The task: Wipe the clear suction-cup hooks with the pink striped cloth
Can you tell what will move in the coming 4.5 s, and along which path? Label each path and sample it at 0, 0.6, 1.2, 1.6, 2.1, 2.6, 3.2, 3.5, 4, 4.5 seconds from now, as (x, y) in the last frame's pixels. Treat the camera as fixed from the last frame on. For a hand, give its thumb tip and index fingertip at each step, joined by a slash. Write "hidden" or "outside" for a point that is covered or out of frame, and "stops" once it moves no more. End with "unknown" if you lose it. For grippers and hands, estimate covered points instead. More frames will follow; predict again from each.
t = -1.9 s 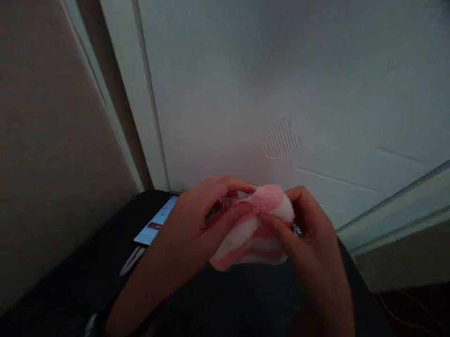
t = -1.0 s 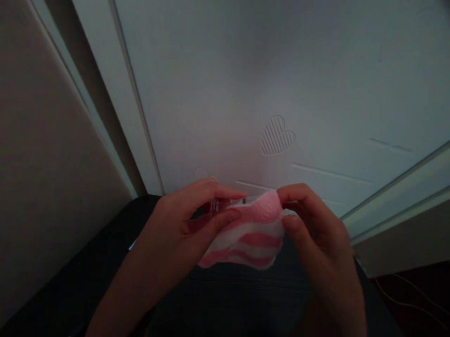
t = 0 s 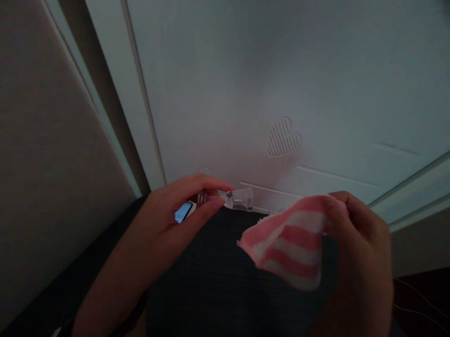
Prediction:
pink and white striped cloth: (290, 240) (233, 246) (248, 240) (263, 258) (255, 271) (259, 265) (248, 270) (253, 260) (242, 278) (264, 246)
small clear stemmed glass: (229, 198) (221, 199) (230, 216) (258, 210) (247, 220) (229, 215) (236, 208) (262, 214) (263, 214) (268, 204)
left hand: (224, 199)/(233, 197) (228, 192)/(225, 196) (245, 213)/(248, 227) (257, 214)/(259, 223) (245, 214)/(255, 218) (244, 203)/(250, 210) (251, 194)/(261, 203) (271, 209)/(273, 206) (273, 213)/(282, 214) (270, 216)/(277, 200)
right hand: (323, 199)/(320, 217) (272, 208)/(267, 223) (280, 207)/(267, 205) (274, 215)/(272, 219) (260, 223)/(257, 232) (280, 209)/(279, 213) (278, 217)/(258, 214) (251, 231)/(250, 205) (243, 235)/(244, 211) (253, 222)/(255, 207)

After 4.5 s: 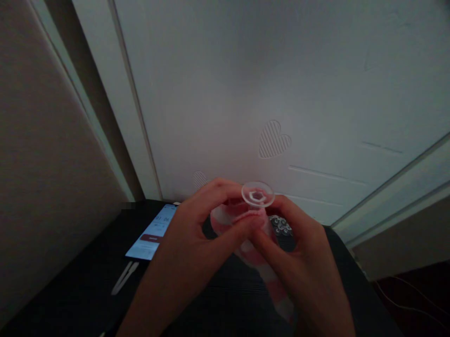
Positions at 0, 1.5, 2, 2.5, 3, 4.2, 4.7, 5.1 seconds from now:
pink and white striped cloth: (253, 245) (242, 265) (247, 273) (247, 286) (230, 230) (241, 241) (236, 253) (238, 248)
small clear stemmed glass: (257, 204) (267, 223) (269, 226) (269, 238) (265, 222) (270, 218) (266, 218) (268, 212)
left hand: (259, 216)/(265, 200) (263, 226)/(272, 235) (269, 241)/(279, 232) (267, 261)/(274, 254) (261, 236)/(264, 221) (257, 216)/(264, 222) (258, 217)/(265, 224) (256, 211)/(261, 218)
right hand: (243, 222)/(246, 208) (254, 228)/(260, 217) (267, 225)/(274, 214) (274, 240)/(278, 226) (280, 226)/(283, 212) (266, 226)/(265, 214) (264, 227)/(264, 218) (264, 223)/(264, 202)

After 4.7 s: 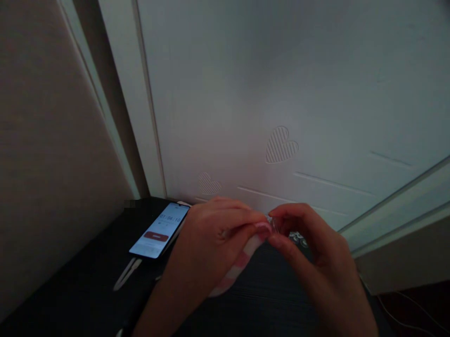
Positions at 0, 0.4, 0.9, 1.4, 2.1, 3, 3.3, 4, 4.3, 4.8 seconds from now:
pink and white striped cloth: (240, 257) (243, 253) (254, 232) (247, 267) (244, 243) (237, 260) (237, 258) (235, 254) (237, 240) (240, 263)
small clear stemmed glass: (271, 225) (273, 219) (272, 222) (274, 218) (274, 214) (270, 210) (273, 214) (268, 215) (268, 219) (268, 215)
left hand: (264, 223)/(271, 231) (261, 217)/(266, 224) (264, 218)/(266, 223) (267, 220)/(269, 228) (263, 218)/(266, 223) (257, 213)/(261, 219) (260, 218)/(265, 224) (255, 216)/(261, 222) (252, 213)/(261, 221) (258, 215)/(265, 218)
right hand: (269, 233)/(270, 224) (270, 230)/(270, 208) (272, 229)/(275, 213) (276, 219)/(281, 201) (276, 228)/(282, 205) (272, 219)/(277, 199) (271, 221)/(277, 204) (267, 221)/(273, 203) (275, 229)/(272, 209) (267, 227)/(276, 205)

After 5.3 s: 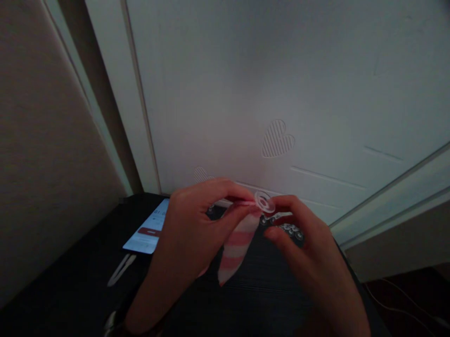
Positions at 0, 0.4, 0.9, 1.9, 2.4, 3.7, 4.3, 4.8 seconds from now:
pink and white striped cloth: (236, 243) (241, 257) (255, 287) (241, 226) (254, 239) (228, 232) (225, 226) (225, 233)
small clear stemmed glass: (262, 203) (273, 217) (292, 238) (285, 233) (295, 224) (275, 208) (271, 201) (271, 199)
left hand: (248, 206)/(254, 208) (259, 218)/(266, 222) (284, 241)/(287, 248) (275, 225)/(266, 227) (255, 238)/(270, 210) (237, 198)/(253, 198) (231, 196)/(246, 196) (239, 195)/(251, 194)
right hand: (257, 227)/(261, 212) (268, 224)/(270, 211) (311, 247)/(291, 239) (288, 238)/(304, 236) (317, 230)/(341, 220) (288, 226)/(291, 206) (277, 220)/(284, 195) (292, 203)/(277, 208)

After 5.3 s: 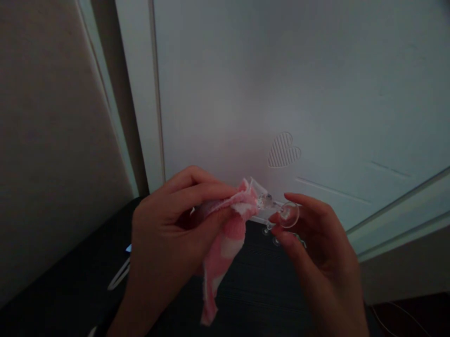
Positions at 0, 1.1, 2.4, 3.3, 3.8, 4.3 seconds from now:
pink and white striped cloth: (225, 239) (224, 242) (225, 250) (221, 254) (224, 254) (226, 247)
small clear stemmed glass: (269, 202) (271, 204) (276, 214) (271, 211) (273, 209) (271, 206)
left hand: (237, 199)/(251, 198) (239, 202)/(246, 202) (235, 203)/(247, 202) (235, 210)/(245, 209) (240, 203)/(246, 202) (236, 202)/(246, 201)
right hand: (277, 229)/(289, 198) (273, 231)/(293, 205) (305, 220)/(287, 238) (295, 222)/(275, 247) (276, 233)/(291, 214) (284, 220)/(280, 201)

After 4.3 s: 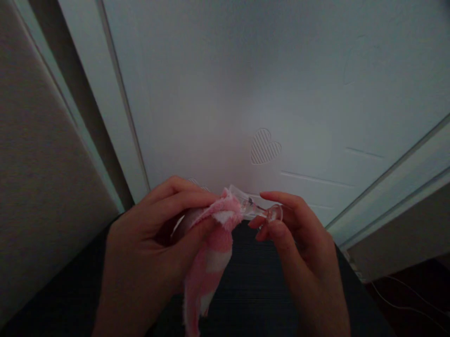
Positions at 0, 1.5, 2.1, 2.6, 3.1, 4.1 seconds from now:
pink and white striped cloth: (210, 253) (205, 248) (205, 247) (208, 245) (209, 243) (211, 242)
right hand: (264, 218)/(260, 200) (269, 221)/(259, 237) (258, 233)/(260, 216) (259, 234)/(269, 204) (265, 225)/(255, 225) (259, 230)/(260, 214)

